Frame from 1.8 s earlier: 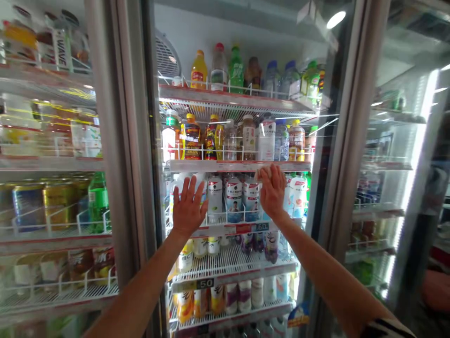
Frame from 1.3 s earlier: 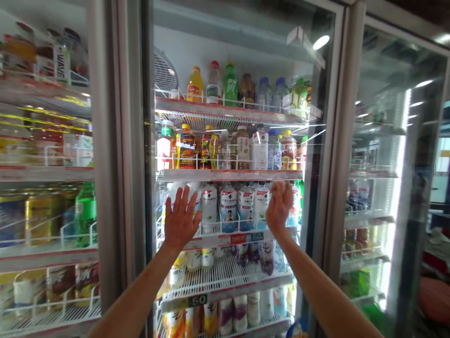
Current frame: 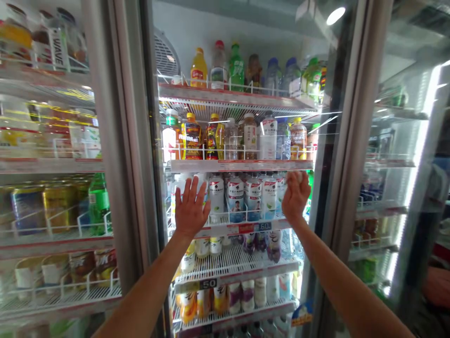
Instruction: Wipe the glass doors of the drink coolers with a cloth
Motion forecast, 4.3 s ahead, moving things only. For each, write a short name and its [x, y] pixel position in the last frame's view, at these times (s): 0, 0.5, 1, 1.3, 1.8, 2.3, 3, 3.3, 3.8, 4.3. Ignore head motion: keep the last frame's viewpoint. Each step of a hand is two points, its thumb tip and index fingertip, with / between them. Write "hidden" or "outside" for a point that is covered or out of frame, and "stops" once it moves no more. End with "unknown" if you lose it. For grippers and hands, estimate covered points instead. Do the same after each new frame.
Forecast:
small white cloth: [296, 179] [303, 179] [292, 180] [234, 201] [240, 189] [241, 180] [215, 177] [257, 175] [266, 165] [277, 174]
left hand: [208, 199]/[206, 182] [207, 200]/[206, 182] [208, 200]/[206, 182] [208, 199]/[205, 182] [208, 200]/[206, 183] [214, 200]/[212, 182] [224, 183]/[220, 168] [256, 187]/[260, 174] [265, 179]/[271, 166] [273, 186]/[281, 175]
right hand: [284, 187]/[286, 174] [289, 186]/[293, 172] [280, 189]/[283, 175] [240, 209]/[231, 198] [245, 196]/[238, 184] [240, 195]/[244, 173] [286, 179]/[289, 163] [289, 177]/[296, 160] [294, 173]/[305, 156] [294, 173]/[305, 156]

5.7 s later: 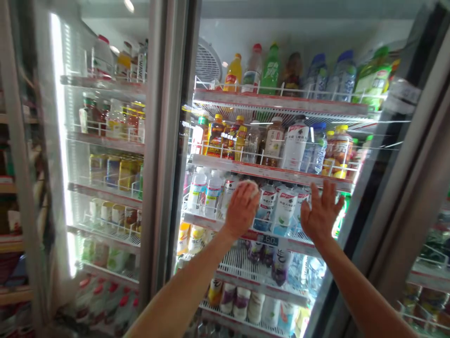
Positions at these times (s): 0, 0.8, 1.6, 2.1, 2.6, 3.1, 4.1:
small white cloth: [248, 188] [187, 197] [246, 211] [249, 201] [260, 183] [266, 163] [269, 147]
left hand: [251, 205]/[258, 194] [207, 202]/[204, 189] [242, 224]/[250, 216] [242, 212]/[249, 202] [253, 193]/[261, 181] [262, 174]/[269, 162] [264, 158]/[273, 148]
right hand: [303, 200]/[312, 183] [291, 208]/[296, 191] unknown

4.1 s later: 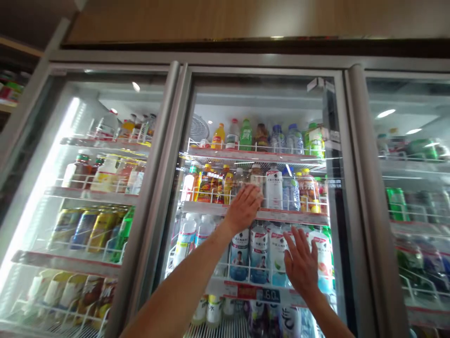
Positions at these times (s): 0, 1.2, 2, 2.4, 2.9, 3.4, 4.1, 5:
small white cloth: [254, 192] [245, 169] [228, 159] [239, 157] [209, 167] [194, 174] [222, 179] [181, 195]
left hand: [251, 201]/[257, 192] [245, 178]/[249, 168] [245, 171]/[243, 160] [248, 167]/[249, 156] [226, 175]/[225, 164] [210, 184]/[209, 171] [233, 193]/[233, 180] [199, 201]/[195, 188]
right hand: [287, 249]/[283, 233] [289, 215]/[291, 198] [293, 189]/[297, 176] [295, 189]/[297, 175] [295, 189]/[297, 176] [295, 190]/[297, 176] [295, 190]/[297, 177] [274, 211]/[274, 196]

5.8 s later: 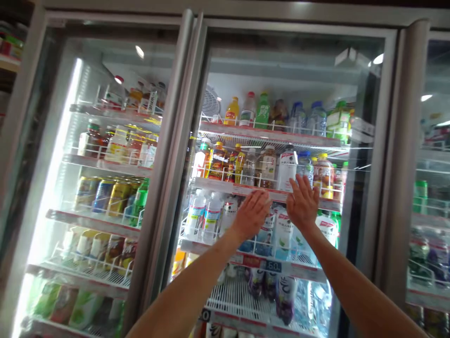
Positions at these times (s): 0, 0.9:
small white cloth: [262, 198] [241, 187]
left hand: [257, 207]/[264, 196] [248, 203]/[250, 190]

